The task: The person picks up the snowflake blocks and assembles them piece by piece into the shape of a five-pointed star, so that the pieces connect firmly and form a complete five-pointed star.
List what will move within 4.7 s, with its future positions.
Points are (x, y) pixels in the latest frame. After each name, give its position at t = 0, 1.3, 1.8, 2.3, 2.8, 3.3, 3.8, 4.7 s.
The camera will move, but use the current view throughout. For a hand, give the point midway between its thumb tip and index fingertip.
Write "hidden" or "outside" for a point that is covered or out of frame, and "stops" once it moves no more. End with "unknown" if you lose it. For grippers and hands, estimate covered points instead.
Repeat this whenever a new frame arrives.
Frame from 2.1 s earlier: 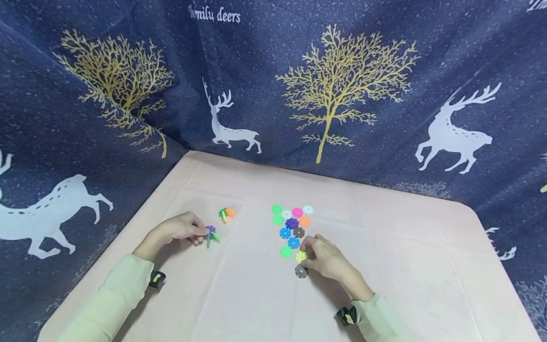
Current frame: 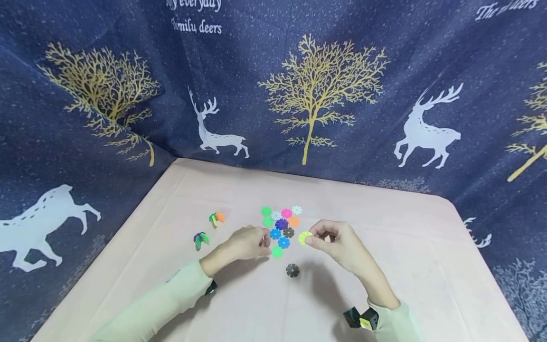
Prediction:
yellow snowflake block: (305, 237) (307, 237) (304, 235) (300, 236) (300, 235) (299, 232) (295, 229) (287, 231)
green snowflake block: (277, 252) (282, 241) (284, 232) (287, 231) (291, 232) (291, 230) (284, 228) (276, 229)
left hand: (267, 252) (281, 242) (284, 235) (286, 233) (290, 238) (289, 236) (284, 233) (276, 235)
right hand: (306, 241) (308, 240) (306, 240) (303, 241) (303, 239) (301, 236) (304, 233) (285, 244)

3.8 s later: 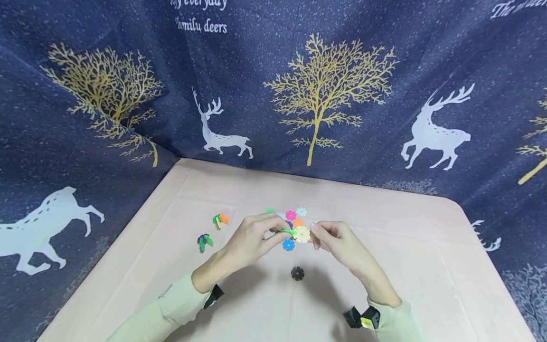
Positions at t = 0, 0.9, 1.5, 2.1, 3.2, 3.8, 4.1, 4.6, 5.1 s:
yellow snowflake block: (302, 234) (294, 235) (291, 236) (292, 230) (294, 222) (288, 224) (289, 225) stops
green snowflake block: (290, 232) (282, 233) (278, 234) (281, 231) (285, 225) (285, 234) (288, 237) (297, 233) (298, 239)
blue snowflake block: (289, 245) (289, 245) (287, 247) (296, 238) (295, 236) (296, 234) (298, 237) (302, 230) (301, 233)
left hand: (290, 237) (282, 239) (280, 239) (280, 234) (283, 230) (287, 231) (286, 225) (288, 231) (291, 237)
right hand: (311, 237) (290, 247) (287, 246) (297, 244) (297, 234) (296, 231) (295, 232) (301, 225) (301, 227)

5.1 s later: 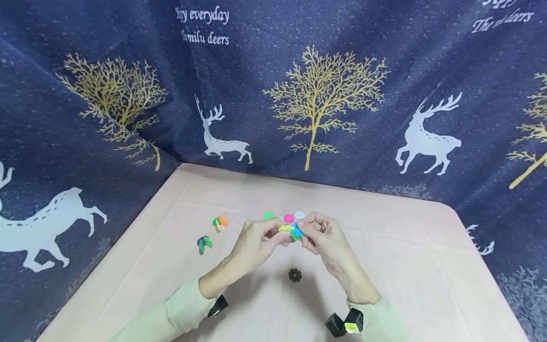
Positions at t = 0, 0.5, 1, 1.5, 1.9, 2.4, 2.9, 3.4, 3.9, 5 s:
yellow snowflake block: (286, 228) (286, 226) (265, 217) (249, 226) (225, 237) (204, 249) (196, 255) stops
green snowflake block: (295, 237) (295, 234) (271, 226) (245, 239) (227, 248) (206, 260) (197, 265) stops
blue snowflake block: (297, 231) (296, 229) (277, 219) (259, 232) (235, 243) (212, 256) (204, 260) stops
left hand: (288, 236) (286, 233) (263, 226) (248, 234) (224, 244) (200, 257) (189, 262) (185, 260) (191, 250) (261, 243)
right hand: (298, 226) (296, 223) (291, 215) (294, 213) (297, 216) (297, 221) (294, 227) (298, 230) stops

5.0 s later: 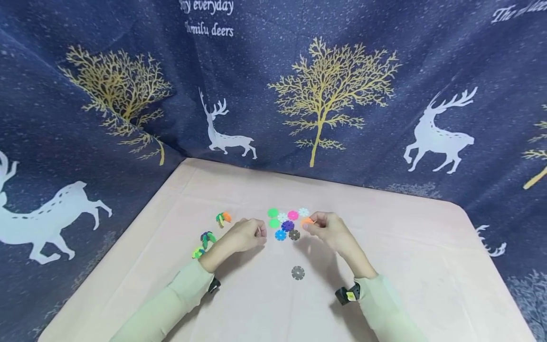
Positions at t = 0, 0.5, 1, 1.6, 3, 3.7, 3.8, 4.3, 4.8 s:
orange snowflake block: (307, 222) (309, 221) (310, 221) (311, 222) (313, 223) (311, 226) (310, 225) (307, 220) (293, 222)
blue snowflake block: (280, 235) (282, 234) (282, 233) (289, 225) (300, 224) (302, 229) (302, 229) (297, 221) (280, 223)
left hand: (264, 240) (280, 235) (280, 238) (288, 231) (299, 227) (300, 229) (299, 228) (294, 222) (282, 226)

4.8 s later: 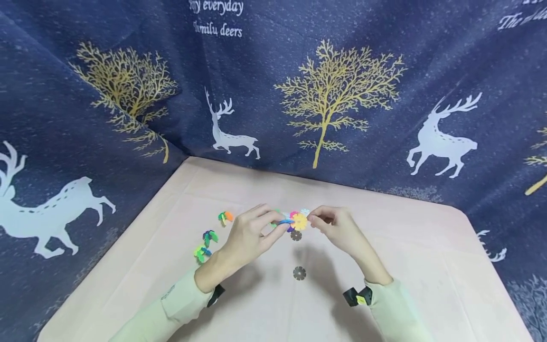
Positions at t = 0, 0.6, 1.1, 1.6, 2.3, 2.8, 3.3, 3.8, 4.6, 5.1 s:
orange snowflake block: (299, 221) (289, 218) (286, 217) (278, 218) (279, 220) (284, 212) (286, 213) (287, 214) (290, 229) (298, 228)
blue snowflake block: (285, 222) (275, 218) (273, 217) (269, 221) (267, 220) (278, 214) (287, 222) (290, 226) (296, 243) (306, 241)
brown snowflake block: (296, 236) (296, 236) (292, 235) (276, 245) (281, 245) (296, 227) (296, 221) (300, 218) (304, 232) (311, 230)
left hand: (287, 226) (276, 223) (273, 222) (268, 225) (273, 219) (280, 210) (284, 216) (285, 211) (286, 236) (295, 234)
right hand: (308, 220) (297, 238) (296, 239) (281, 242) (284, 246) (295, 232) (296, 225) (302, 224) (304, 236) (308, 234)

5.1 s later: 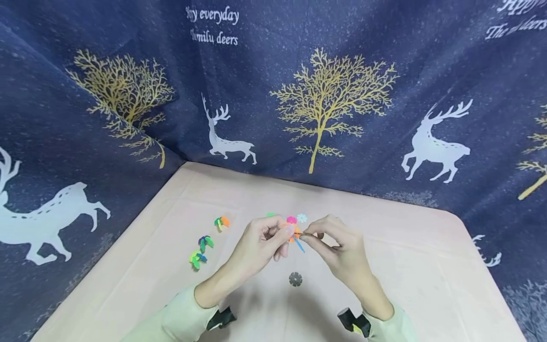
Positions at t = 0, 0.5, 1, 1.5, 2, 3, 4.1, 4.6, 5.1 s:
orange snowflake block: (292, 233) (290, 237) (250, 223) (206, 219) (184, 240) (193, 255) (186, 266) (187, 259) (188, 257)
blue snowflake block: (300, 245) (301, 250) (257, 234) (213, 227) (189, 248) (197, 264) (184, 280) (181, 267) (183, 268)
brown snowflake block: (302, 234) (300, 240) (262, 225) (217, 219) (194, 242) hidden (191, 277) (188, 268) (193, 263)
dark grey snowflake block: (295, 279) (295, 279) (295, 279) (295, 279) (295, 279) (295, 279) (294, 275) (298, 260) (293, 243)
left hand: (290, 238) (283, 240) (245, 224) (200, 219) (177, 242) (187, 257) (180, 272) (179, 255) (181, 254)
right hand: (302, 238) (303, 242) (300, 238) (298, 224) (298, 221) (291, 262) (293, 276) (296, 261) (288, 237)

